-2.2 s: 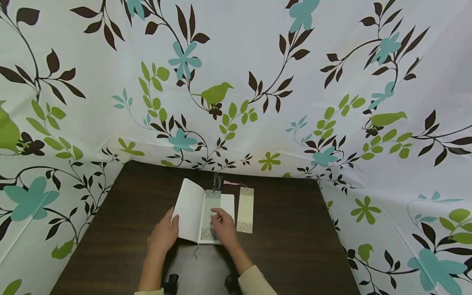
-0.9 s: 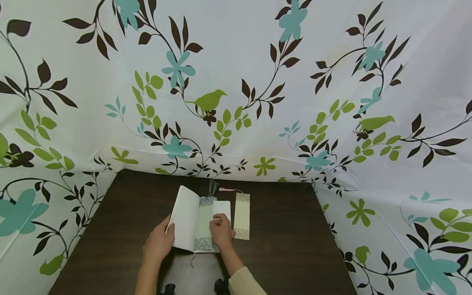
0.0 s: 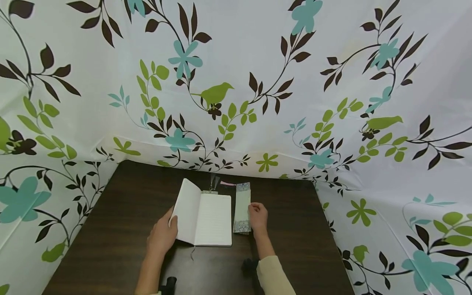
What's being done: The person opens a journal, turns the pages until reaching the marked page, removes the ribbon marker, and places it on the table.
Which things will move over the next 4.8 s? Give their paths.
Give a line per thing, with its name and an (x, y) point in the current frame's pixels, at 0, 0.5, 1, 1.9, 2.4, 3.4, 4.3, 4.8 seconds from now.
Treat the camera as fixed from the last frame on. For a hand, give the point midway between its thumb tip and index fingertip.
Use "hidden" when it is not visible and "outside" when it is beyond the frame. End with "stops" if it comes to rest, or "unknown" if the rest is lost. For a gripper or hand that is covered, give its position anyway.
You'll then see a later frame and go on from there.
pale green bookmark: (243, 208) (257, 210) stops
left hand: (169, 213) (170, 213) (171, 213) (172, 212) (171, 213) (171, 213) (176, 213) (180, 218)
right hand: (248, 208) (263, 210) (267, 212) (212, 225) (200, 238) (208, 247) (219, 217) (190, 234)

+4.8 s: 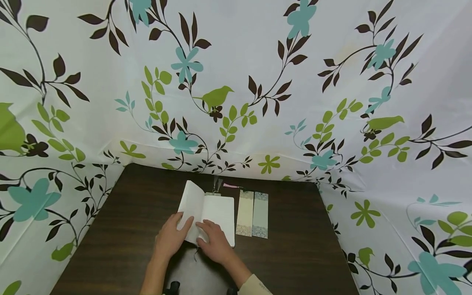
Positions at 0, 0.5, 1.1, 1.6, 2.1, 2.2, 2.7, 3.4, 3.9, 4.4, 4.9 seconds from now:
left hand: (183, 218) (179, 224) (177, 222) (176, 223) (175, 222) (175, 222) (176, 219) (175, 226) stops
right hand: (193, 234) (205, 239) (206, 241) (211, 246) (211, 245) (211, 243) (220, 219) (194, 236) (206, 239) (207, 245) (209, 246)

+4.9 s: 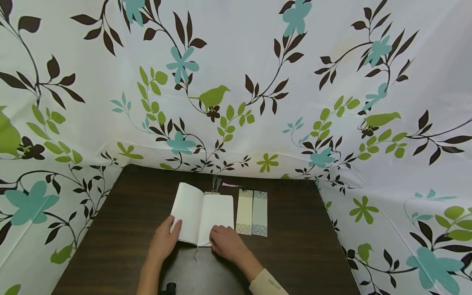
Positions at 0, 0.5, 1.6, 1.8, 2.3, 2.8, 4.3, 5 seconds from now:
left hand: (174, 227) (172, 217) (170, 217) (170, 216) (169, 217) (169, 217) (172, 219) (173, 218)
right hand: (209, 245) (222, 218) (197, 233) (203, 231) (206, 239) (208, 240) (194, 229) (208, 222)

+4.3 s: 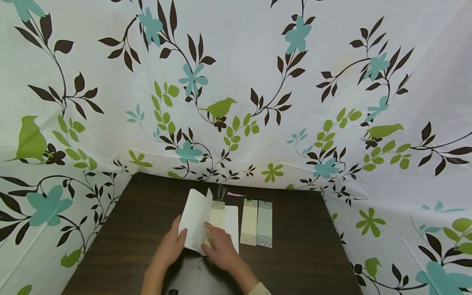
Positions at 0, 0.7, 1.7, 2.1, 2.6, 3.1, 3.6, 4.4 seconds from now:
cream bookmark with patterned ends: (217, 221) (214, 224) (213, 224) (215, 221) (245, 215) (273, 221) (279, 222) (280, 224)
right hand: (200, 236) (213, 229) (216, 225) (219, 222) (251, 217) (280, 225) (289, 225) (266, 222)

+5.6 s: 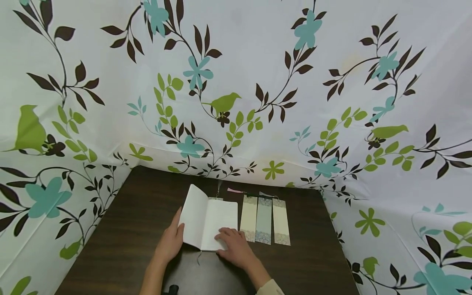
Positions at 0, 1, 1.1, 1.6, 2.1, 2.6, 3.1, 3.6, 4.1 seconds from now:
left hand: (176, 219) (176, 221) (176, 221) (178, 220) (187, 225) (184, 223) stops
right hand: (212, 250) (218, 250) (220, 251) (220, 247) (222, 228) (194, 245) (211, 245) (213, 246) (217, 246)

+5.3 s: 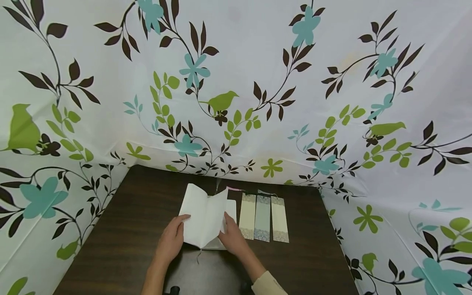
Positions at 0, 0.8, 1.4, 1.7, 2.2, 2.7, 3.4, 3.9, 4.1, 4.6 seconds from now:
left hand: (182, 221) (177, 221) (173, 217) (173, 217) (174, 217) (174, 217) (173, 218) (179, 218) stops
right hand: (216, 222) (201, 240) (211, 244) (210, 247) (212, 251) (216, 250) (215, 224) (191, 235) (196, 235) (212, 240)

